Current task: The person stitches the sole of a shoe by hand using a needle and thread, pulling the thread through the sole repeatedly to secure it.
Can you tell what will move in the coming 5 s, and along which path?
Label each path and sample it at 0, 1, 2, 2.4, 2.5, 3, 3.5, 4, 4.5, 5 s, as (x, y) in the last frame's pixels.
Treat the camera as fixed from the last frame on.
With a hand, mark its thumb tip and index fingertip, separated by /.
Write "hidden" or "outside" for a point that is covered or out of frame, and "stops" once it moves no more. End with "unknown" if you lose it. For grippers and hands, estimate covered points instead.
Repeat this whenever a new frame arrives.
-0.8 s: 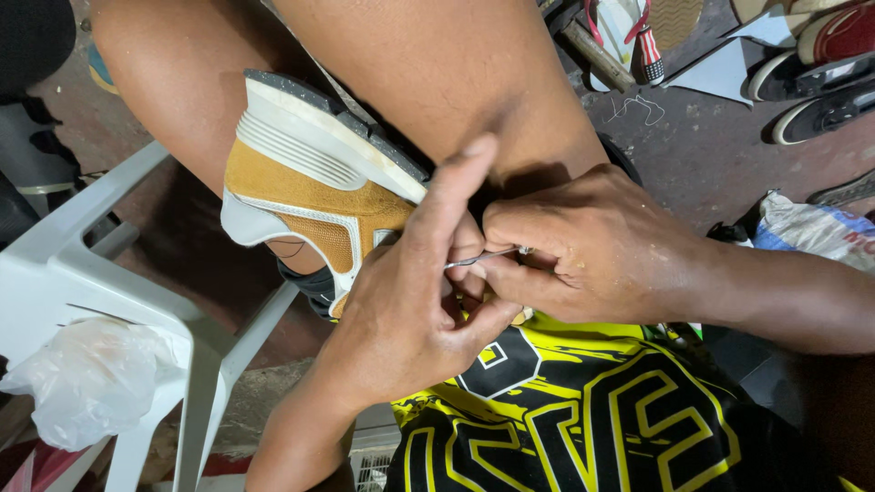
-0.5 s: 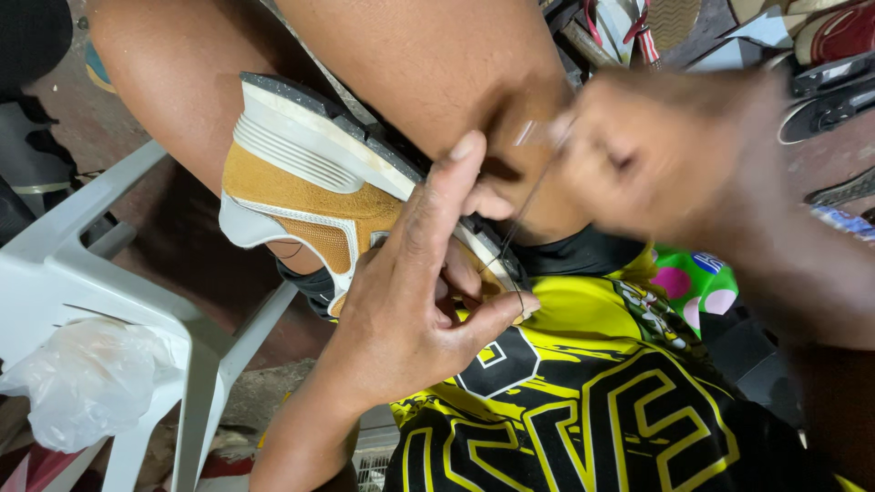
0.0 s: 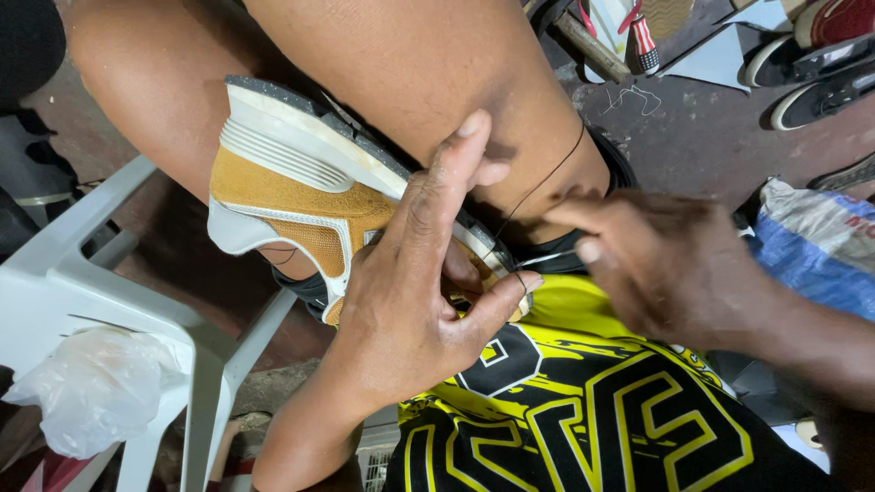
tan and white sneaker: (350, 216) (372, 211) (373, 207) (364, 223) (363, 225) (356, 224) (366, 220) (377, 226) (396, 243) (348, 240)
stitching awl with wooden handle: (553, 168) (557, 234) (548, 236) (555, 248) (580, 245) (578, 238) (575, 238) (533, 218) (537, 228) (540, 251)
left hand: (529, 286)/(464, 117) (278, 285)/(297, 310) (237, 273)/(240, 264) (387, 294)/(373, 243) (386, 291)/(374, 245) (389, 288)/(376, 259) (376, 300)/(376, 280) (387, 290)/(388, 261) (377, 310)/(383, 275) (396, 294)/(398, 269)
right hand: (591, 239)/(570, 205) (501, 298)/(498, 207) (498, 292)/(494, 208) (524, 312)/(512, 187) (564, 313)/(543, 181) (559, 269)/(559, 258) (545, 253)/(542, 242) (501, 233)/(524, 254) (491, 240)/(515, 260) (549, 216)/(514, 254)

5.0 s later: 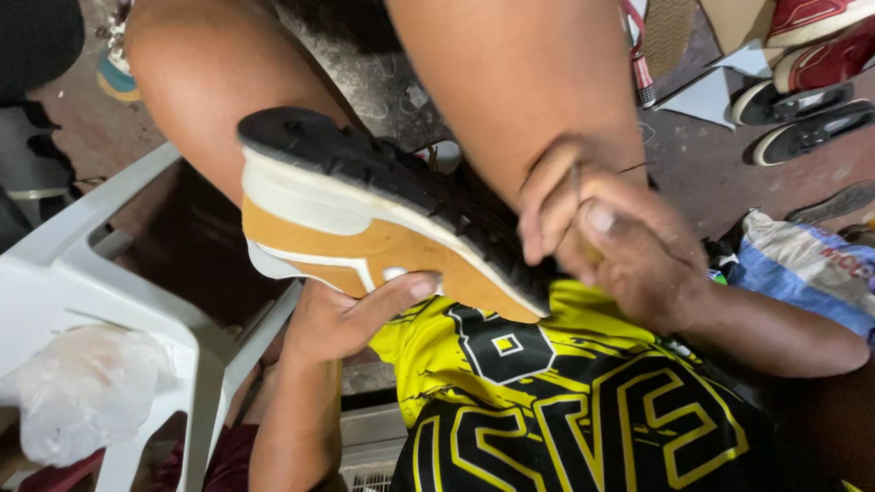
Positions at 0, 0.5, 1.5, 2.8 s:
tan and white sneaker: (383, 232) (373, 256) (389, 214) (405, 197)
stitching awl with wooden handle: (585, 239) (532, 316) (533, 246) (526, 236)
left hand: (427, 286)/(428, 262) (392, 320)/(383, 280) (457, 320)/(440, 247) (497, 275)/(468, 234)
right hand: (598, 206)/(556, 244) (562, 313)/(521, 296) (589, 274)/(532, 239) (608, 273)/(526, 229)

